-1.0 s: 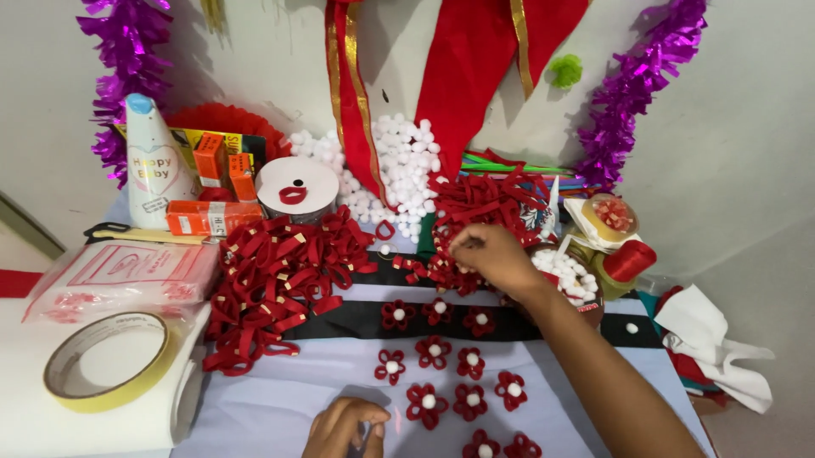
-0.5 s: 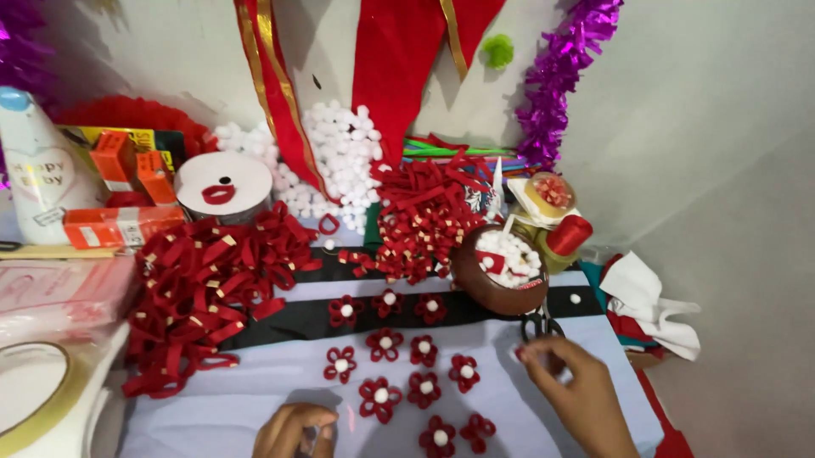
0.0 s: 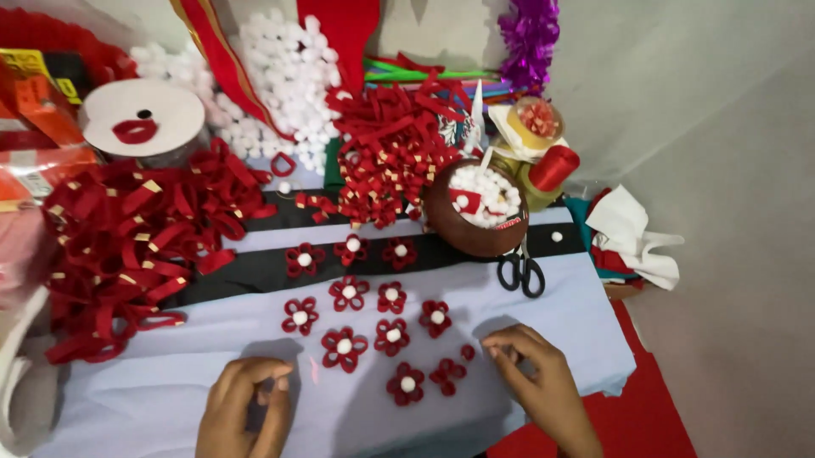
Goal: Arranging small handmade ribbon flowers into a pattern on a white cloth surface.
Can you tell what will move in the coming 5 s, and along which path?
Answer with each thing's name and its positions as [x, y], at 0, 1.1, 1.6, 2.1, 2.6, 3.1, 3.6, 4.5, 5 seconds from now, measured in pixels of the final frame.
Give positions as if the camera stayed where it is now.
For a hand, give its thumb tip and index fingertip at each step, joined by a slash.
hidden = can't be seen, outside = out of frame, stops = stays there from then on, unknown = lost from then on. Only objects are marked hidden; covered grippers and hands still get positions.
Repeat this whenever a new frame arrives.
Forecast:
small red ribbon loop petal: [467, 352] [471, 390] [462, 385] [460, 380] [458, 382] [462, 386] [460, 386] stops
left hand: [281, 381]/[289, 370] [285, 385]/[296, 373] [286, 386]/[298, 374] [286, 386]/[297, 374] [287, 385]/[299, 375] [287, 386]/[298, 374] [331, 399]/[331, 382] [433, 374]/[441, 382] [425, 371]/[431, 380]
right hand: [493, 348]/[479, 345] [477, 405]/[469, 390] [468, 396]/[463, 388] [468, 394]/[464, 384] [464, 397]/[461, 390] [477, 383]/[474, 383] [466, 379]/[458, 372] [464, 383]/[460, 377] [449, 368]/[444, 363]

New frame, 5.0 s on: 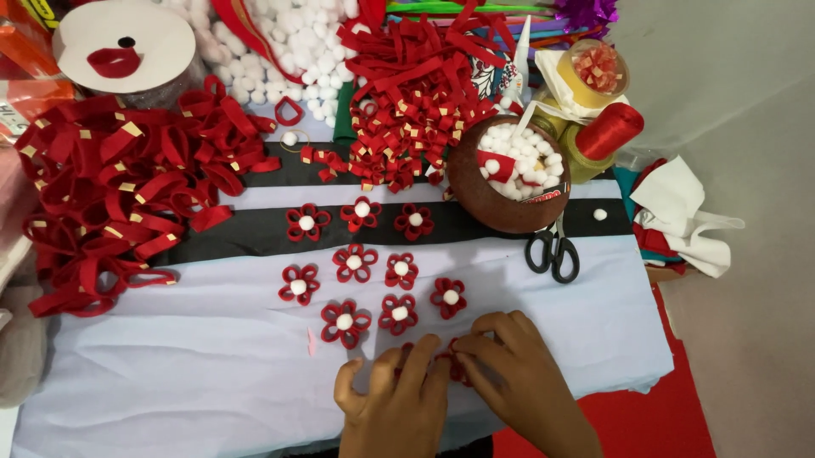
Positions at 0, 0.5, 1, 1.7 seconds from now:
left hand: [432, 358]/[439, 368] [432, 358]/[440, 368] [427, 369]/[441, 369] [442, 370]/[457, 368]
right hand: [460, 354]/[455, 348] [464, 362]/[458, 361] [490, 391]/[486, 376] [487, 390]/[481, 383]

